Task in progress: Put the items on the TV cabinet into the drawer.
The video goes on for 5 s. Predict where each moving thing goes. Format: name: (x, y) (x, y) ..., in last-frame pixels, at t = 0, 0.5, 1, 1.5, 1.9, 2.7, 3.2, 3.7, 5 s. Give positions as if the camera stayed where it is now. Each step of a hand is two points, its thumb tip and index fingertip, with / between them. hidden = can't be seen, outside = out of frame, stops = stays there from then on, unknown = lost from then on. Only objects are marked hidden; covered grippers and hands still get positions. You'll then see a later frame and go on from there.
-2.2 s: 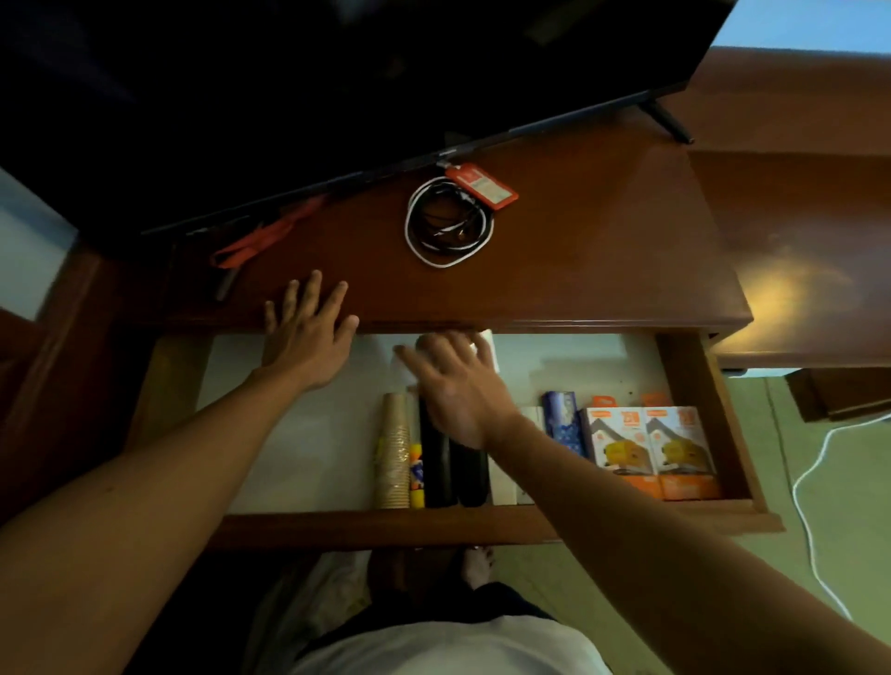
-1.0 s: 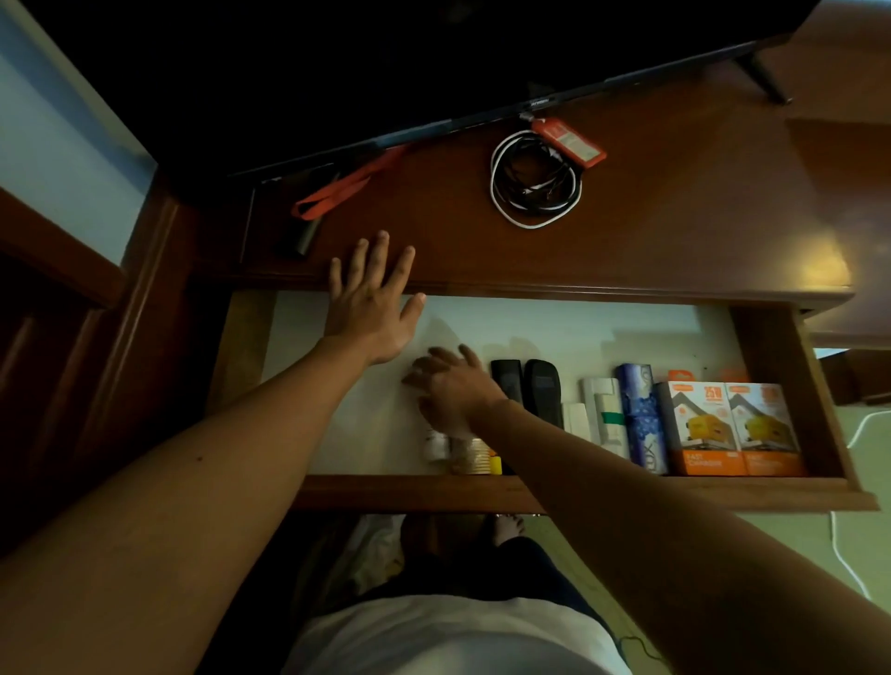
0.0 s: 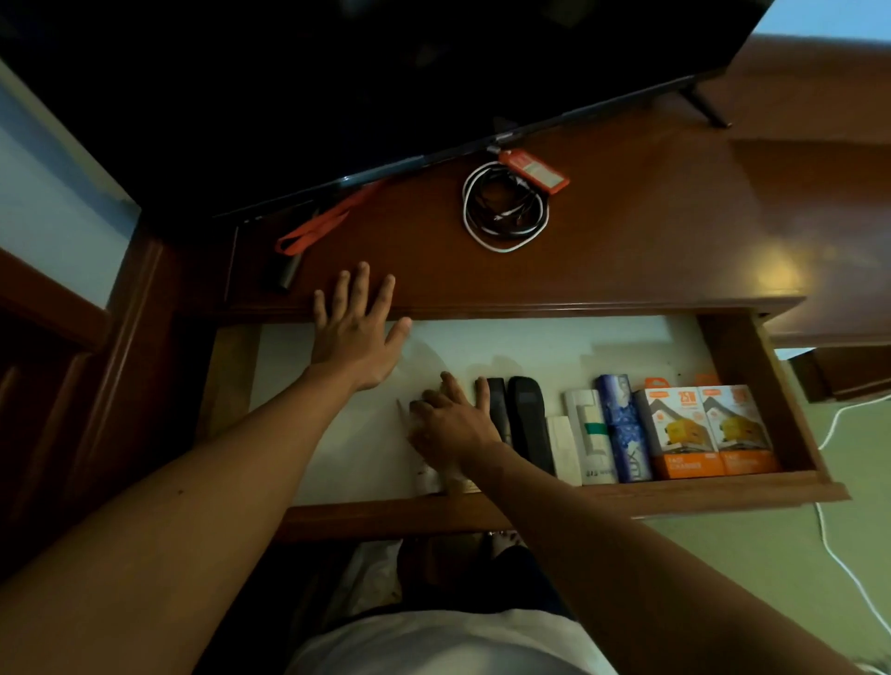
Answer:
coiled black and white cables: (505, 206) (505, 206) (498, 206) (489, 231) (492, 246) (517, 330) (539, 383) (555, 355) (555, 349)
left hand: (405, 317)/(386, 273) (428, 271)/(411, 239) (445, 264)/(423, 231) (443, 267)/(421, 233) (442, 269)/(422, 234) (444, 267)/(424, 232) (456, 268)/(428, 233) stops
right hand: (409, 431)/(414, 403) (516, 235)/(524, 234) (504, 191)/(550, 200) (506, 216)/(544, 199) (526, 231)/(537, 216) (565, 320)/(565, 309) (580, 382)/(583, 378) (581, 355)/(587, 360) (515, 355)/(558, 317)

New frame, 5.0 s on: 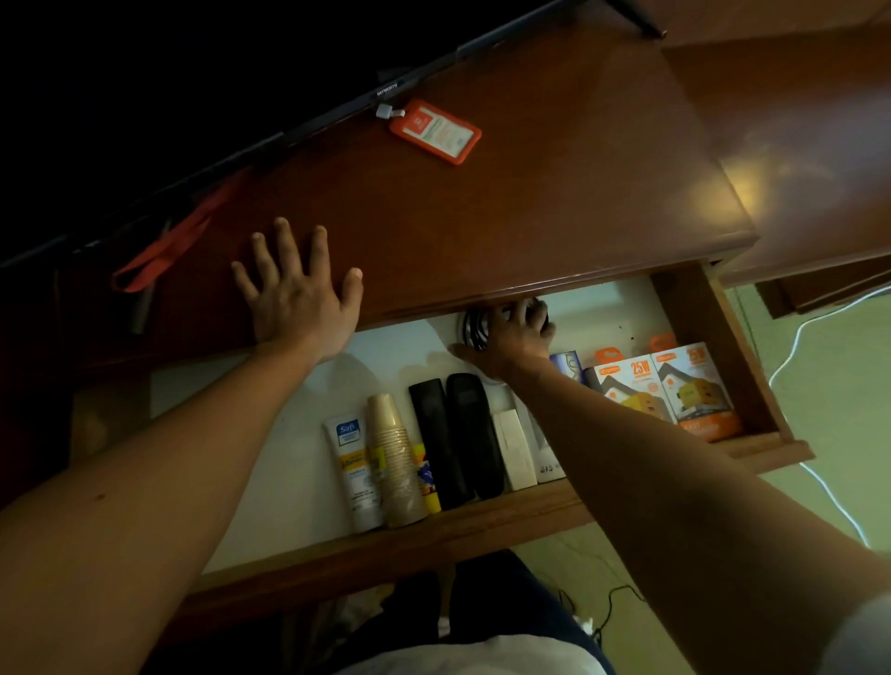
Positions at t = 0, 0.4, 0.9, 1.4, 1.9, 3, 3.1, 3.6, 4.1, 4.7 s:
coiled black and white cables: (501, 326) (499, 330) (499, 335) (496, 347) stops
red badge holder with lanyard: (436, 131) (436, 131) (436, 131) (434, 127) (419, 195) (403, 276) (403, 265) (385, 236) (380, 347) (386, 250)
left hand: (353, 269)/(315, 229) (353, 270)/(315, 229) (353, 268)/(314, 228) (354, 267)/(313, 225) (353, 268)/(313, 226) (320, 262)/(333, 252) (313, 264)/(328, 282) (345, 310)/(371, 334) (342, 292)/(326, 320) (334, 322)/(348, 344)
right hand: (450, 349)/(495, 295) (458, 352)/(500, 300) (449, 357)/(454, 333) (407, 195)/(423, 145) (417, 211)/(428, 182) (392, 281)/(372, 291) (392, 267)/(377, 277) (384, 218)/(392, 237) (372, 330)/(370, 334) (402, 239)/(393, 244)

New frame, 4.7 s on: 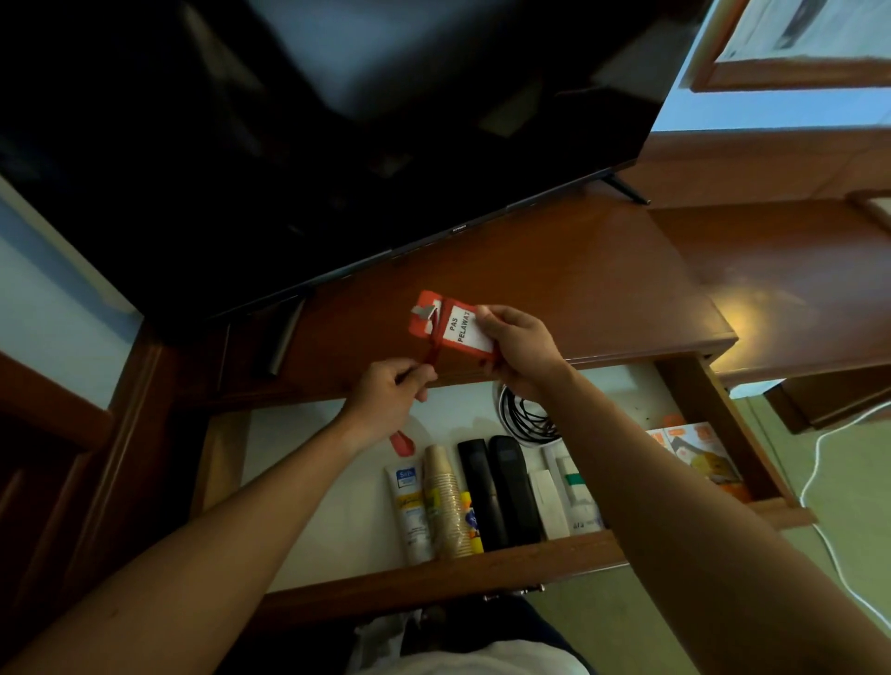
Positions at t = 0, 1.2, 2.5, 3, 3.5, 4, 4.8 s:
red badge holder with lanyard: (457, 327) (436, 353) (436, 389) (453, 409) (459, 402) (455, 411) (455, 415)
left hand: (427, 366)/(433, 384) (422, 387)/(429, 381) (425, 375)/(421, 358) (417, 355)/(405, 320) (408, 358)/(393, 326) stops
right hand: (479, 313)/(469, 319) (457, 337)/(446, 344) (437, 407)/(441, 394) (455, 426)/(457, 416) (461, 416)/(469, 399) (459, 417)/(470, 391) (457, 429)/(478, 395)

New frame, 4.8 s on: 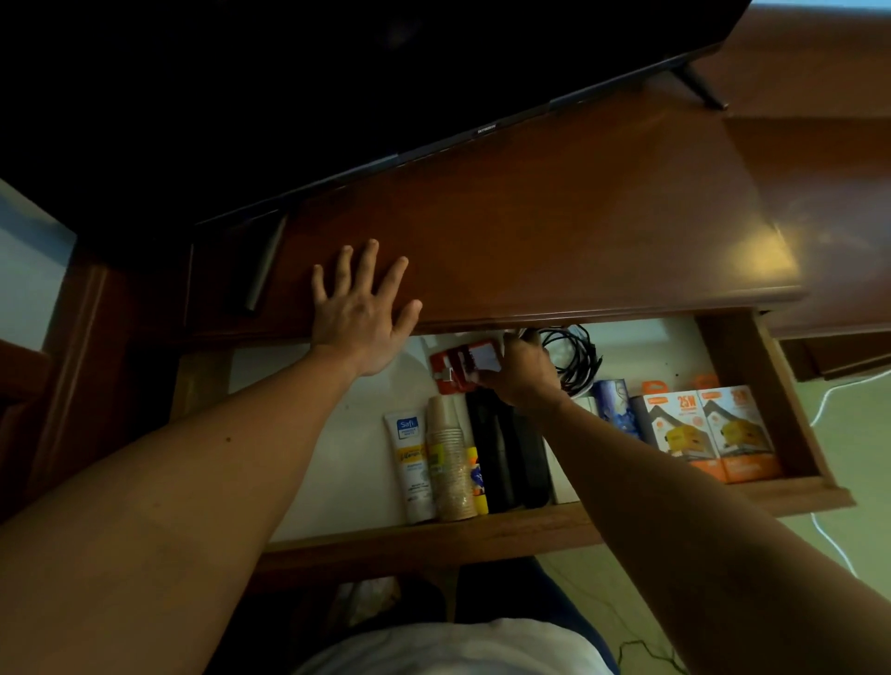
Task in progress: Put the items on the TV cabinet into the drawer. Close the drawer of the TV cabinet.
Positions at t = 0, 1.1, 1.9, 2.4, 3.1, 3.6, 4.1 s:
red badge holder with lanyard: (466, 366) (499, 396) (499, 396) hidden hidden hidden hidden
wooden cabinet drawer: (484, 434) (497, 436) (497, 433) (489, 382) (488, 351) (484, 341) (484, 341)
left hand: (416, 300)/(398, 258) (466, 526)/(438, 462) (478, 559)/(417, 474) (469, 458)/(408, 385) (455, 355)/(429, 269) (450, 339)/(423, 272) (447, 335)/(427, 271)
right hand: (467, 379)/(492, 340) (597, 509)/(590, 449) (603, 540)/(622, 462) (576, 450)/(614, 373) (553, 357)/(578, 262) (549, 332)/(574, 262) (551, 326)/(574, 262)

